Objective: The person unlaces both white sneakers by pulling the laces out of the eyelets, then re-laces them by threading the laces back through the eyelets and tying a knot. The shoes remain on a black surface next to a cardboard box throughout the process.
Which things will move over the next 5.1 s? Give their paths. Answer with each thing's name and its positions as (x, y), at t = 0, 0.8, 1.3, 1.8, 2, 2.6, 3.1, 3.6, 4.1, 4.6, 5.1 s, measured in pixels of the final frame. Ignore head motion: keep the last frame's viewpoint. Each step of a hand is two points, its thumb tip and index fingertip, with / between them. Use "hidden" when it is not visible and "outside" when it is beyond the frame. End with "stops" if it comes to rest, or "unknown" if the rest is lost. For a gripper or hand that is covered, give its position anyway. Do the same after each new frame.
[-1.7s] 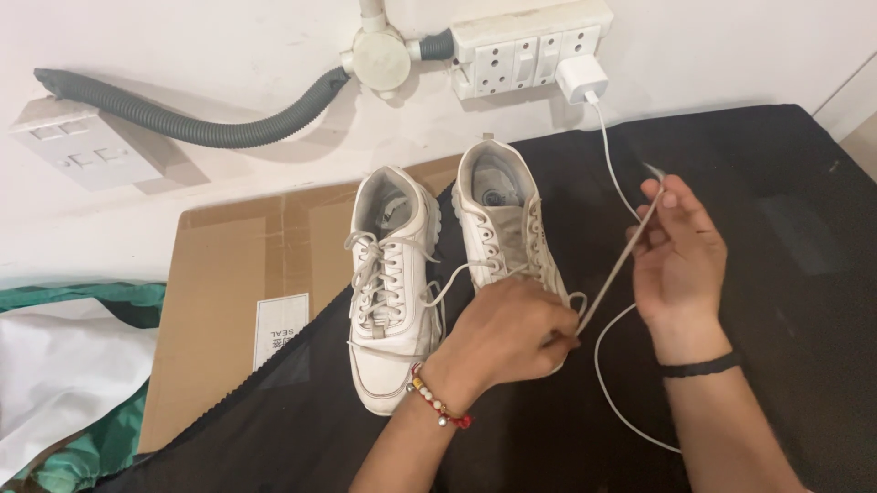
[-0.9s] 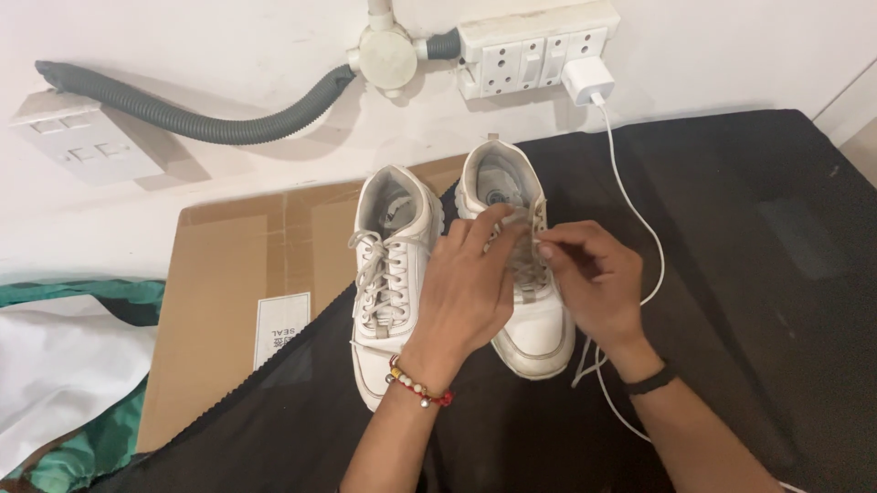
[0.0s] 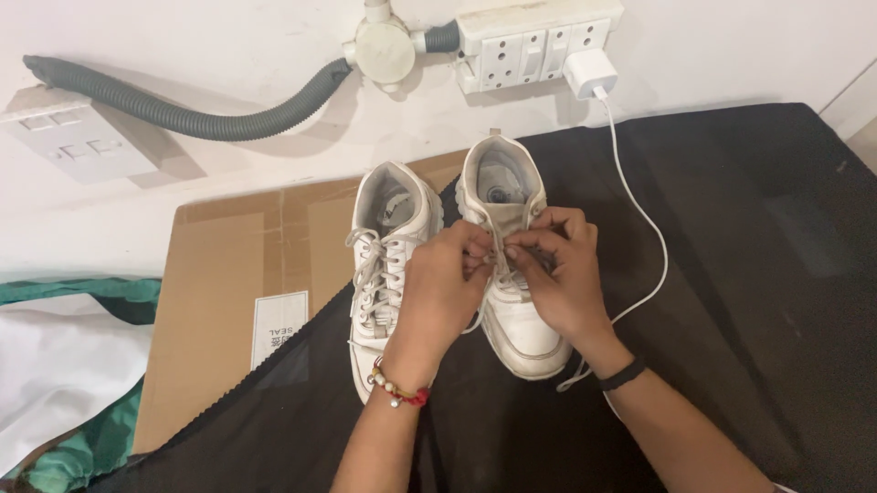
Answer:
off-white shoelace: (506, 267) (505, 267) (508, 264) (510, 265) (508, 265) (488, 251) (511, 269) (491, 248) (507, 262) (498, 256) (516, 262)
left hand: (490, 264)/(487, 241) (486, 256)/(484, 246) (495, 250)/(487, 249) (480, 251)/(478, 250) (465, 245)/(466, 243) (398, 205)/(398, 200) (507, 257)/(483, 250) (408, 201)/(409, 205) (491, 255)/(486, 245) (448, 225)/(443, 225) (507, 255)/(483, 255)
right hand: (509, 256)/(509, 246) (507, 256)/(503, 244) (525, 246)/(506, 244) (555, 236)/(523, 239) (549, 241)/(521, 243) (544, 246)/(518, 243) (539, 251)/(519, 245) (541, 250)/(517, 245) (577, 225)/(534, 230) (573, 228)/(530, 233) (556, 239)/(529, 234)

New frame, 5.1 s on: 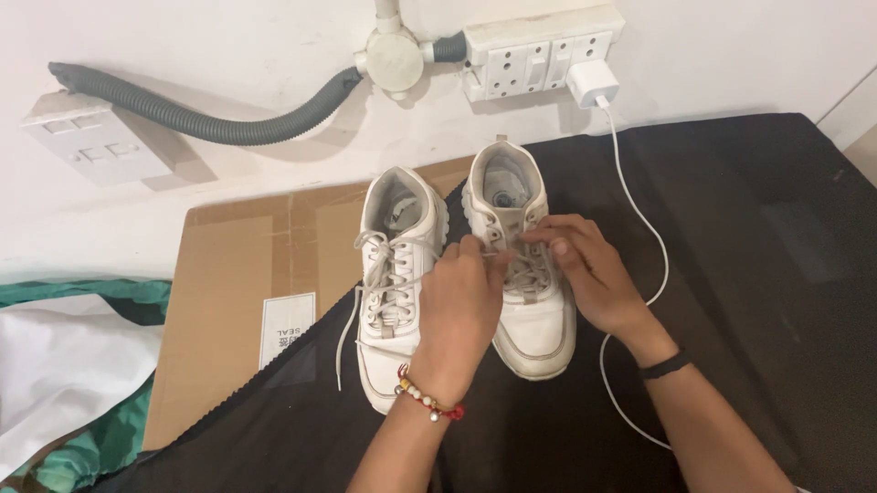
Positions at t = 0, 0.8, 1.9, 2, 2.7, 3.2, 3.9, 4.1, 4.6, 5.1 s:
off-white shoelace: (517, 266) (509, 266) (544, 209) (546, 204) (523, 264) (518, 266) (528, 266) stops
left hand: (508, 259)/(484, 260) (486, 240)/(477, 259) (478, 224)/(483, 228) (461, 224)/(462, 227) (503, 242)/(523, 208) (505, 232)/(512, 215) (512, 250)/(528, 228) (523, 250)/(529, 242) stops
right hand: (555, 242)/(528, 238) (510, 287)/(510, 255) (719, 182)/(699, 180) (714, 183)/(697, 173) (565, 253)/(551, 245) (559, 255)/(529, 231) (572, 255)/(545, 230) (576, 256)/(547, 232) (555, 255)/(536, 223) (545, 255)/(542, 240)

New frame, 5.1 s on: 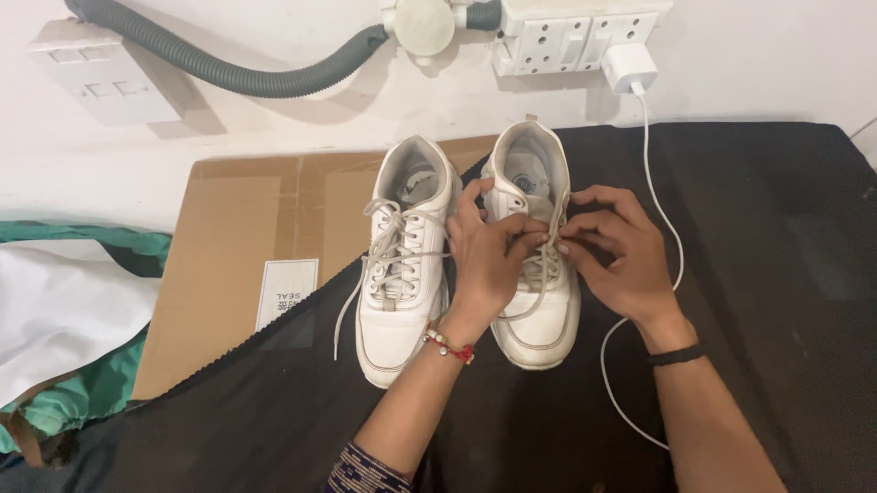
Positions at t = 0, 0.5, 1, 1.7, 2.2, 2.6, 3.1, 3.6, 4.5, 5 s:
off-white shoelace: (541, 257) (543, 257) (558, 241) (550, 245) (558, 247) (563, 244) (555, 252) (557, 250) (579, 260) (577, 229)
left hand: (539, 239)/(542, 230) (538, 244)/(545, 217) (523, 234)/(530, 204) (502, 246)/(501, 230) (504, 245)/(500, 232) (508, 239)/(499, 234) (517, 242)/(504, 238) (501, 238)/(502, 232) (589, 271)/(589, 234) (563, 230)/(573, 231)
right hand: (564, 246)/(563, 229) (579, 233)/(580, 232) (671, 201)/(670, 201) (599, 229)/(599, 219) (646, 215)/(654, 197) (607, 228)/(609, 216) (577, 248)/(579, 237) (596, 231)/(594, 236) (637, 259)/(622, 244) (737, 252)/(750, 228)

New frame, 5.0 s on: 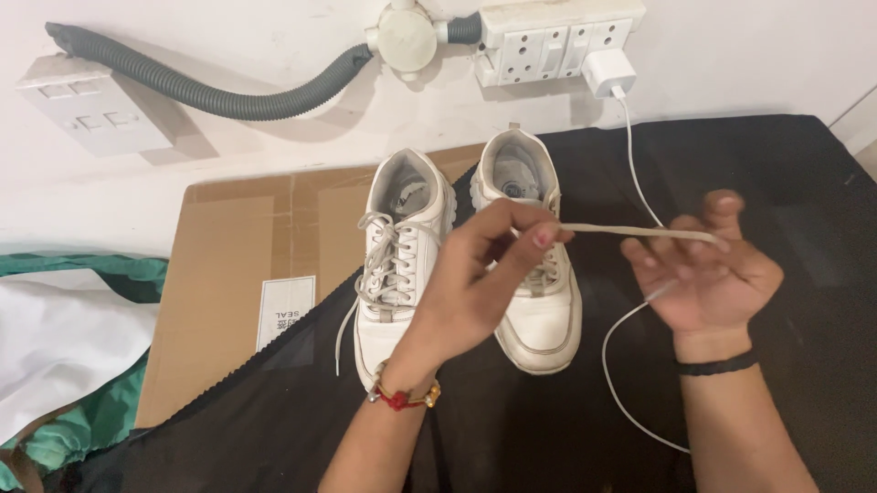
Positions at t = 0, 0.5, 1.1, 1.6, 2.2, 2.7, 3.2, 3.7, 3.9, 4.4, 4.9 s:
off-white shoelace: (562, 233) (562, 253) (533, 243) (550, 259) (523, 269) (518, 268) (520, 265) (518, 266) (521, 263) (500, 244) (508, 256)
left hand: (546, 236)/(557, 235) (549, 261)/(547, 251) (513, 225)/(515, 215) (487, 237)/(508, 205) (489, 246)/(504, 226) (478, 234)/(505, 214) (497, 257)/(495, 226) (500, 240)/(497, 231) (482, 226)/(480, 225) (292, 221)/(297, 219) (485, 243)/(482, 226)
right hand: (718, 246)/(728, 223) (707, 217)/(694, 215) (591, 238)/(589, 227) (611, 219)/(605, 201) (541, 227)/(534, 211) (526, 236)/(519, 221) (523, 234)/(523, 198) (527, 246)/(545, 188) (546, 241)/(547, 192) (583, 226)/(547, 190) (582, 227)/(544, 198)

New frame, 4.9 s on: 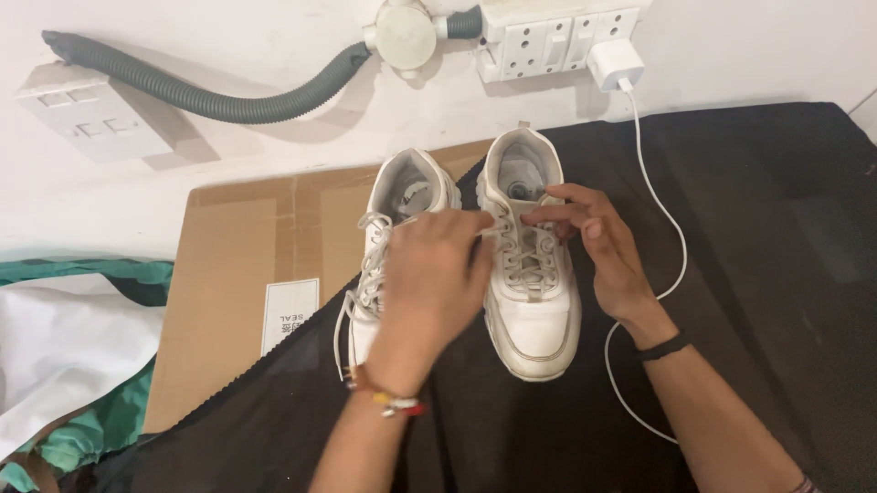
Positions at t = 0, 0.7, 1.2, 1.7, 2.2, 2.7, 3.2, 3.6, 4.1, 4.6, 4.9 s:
off-white shoelace: (515, 251) (524, 252) (523, 251) (521, 252) (518, 253) (542, 264) (539, 268) (535, 259) (551, 252) (541, 265) (539, 265)
left hand: (492, 238)/(488, 220) (490, 225)/(488, 219) (500, 227)/(483, 214) (502, 232)/(501, 231) (517, 227)/(505, 221) (496, 234)/(498, 189) (502, 292)/(551, 243) (498, 269)/(484, 208) (556, 277)/(596, 240) (551, 282)/(582, 258) (539, 281)/(561, 267)
right hand: (593, 220)/(553, 190) (573, 231)/(542, 201) (570, 237)/(537, 203) (568, 238)/(537, 205) (537, 266)/(522, 233) (565, 262)/(558, 254) (564, 236)/(555, 225) (567, 224)/(560, 213) (572, 231)/(566, 227) (551, 262)/(546, 245) (551, 261)/(548, 249)

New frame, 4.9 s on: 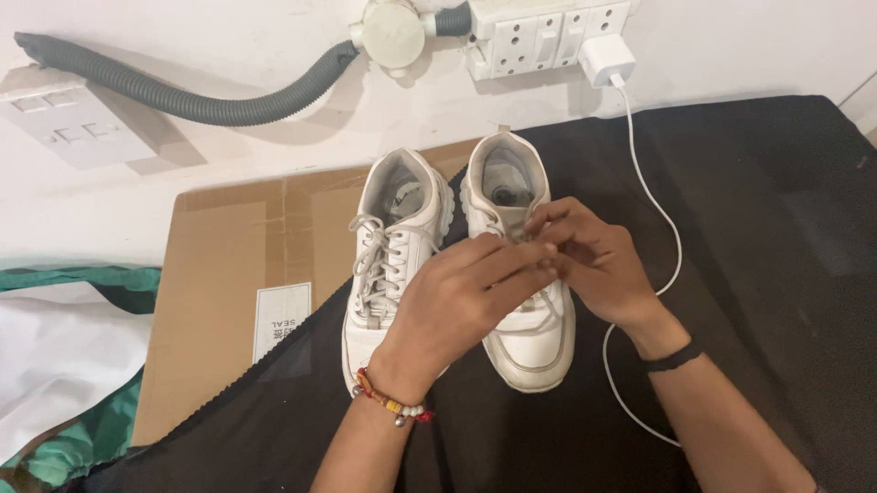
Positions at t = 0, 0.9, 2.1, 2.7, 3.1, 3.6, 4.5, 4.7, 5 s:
off-white shoelace: (529, 267) (482, 239) (534, 259) (534, 259) (522, 265) (510, 267) (518, 262) (519, 262) (536, 246)
left hand: (528, 285)/(550, 269) (133, 220)/(150, 163) (532, 226)/(529, 211) (515, 248)/(528, 225) (501, 247)/(524, 228) (498, 248)/(512, 237) (507, 243)/(517, 214) (482, 234)/(498, 206) (471, 230)/(490, 206)
right hand: (541, 262)/(538, 251) (532, 245)/(532, 240) (548, 255)/(540, 213) (543, 257)/(546, 195) (536, 261)/(542, 199) (526, 262)/(536, 210) (554, 239)/(555, 230) (572, 226)/(575, 223) (680, 183)/(684, 180)

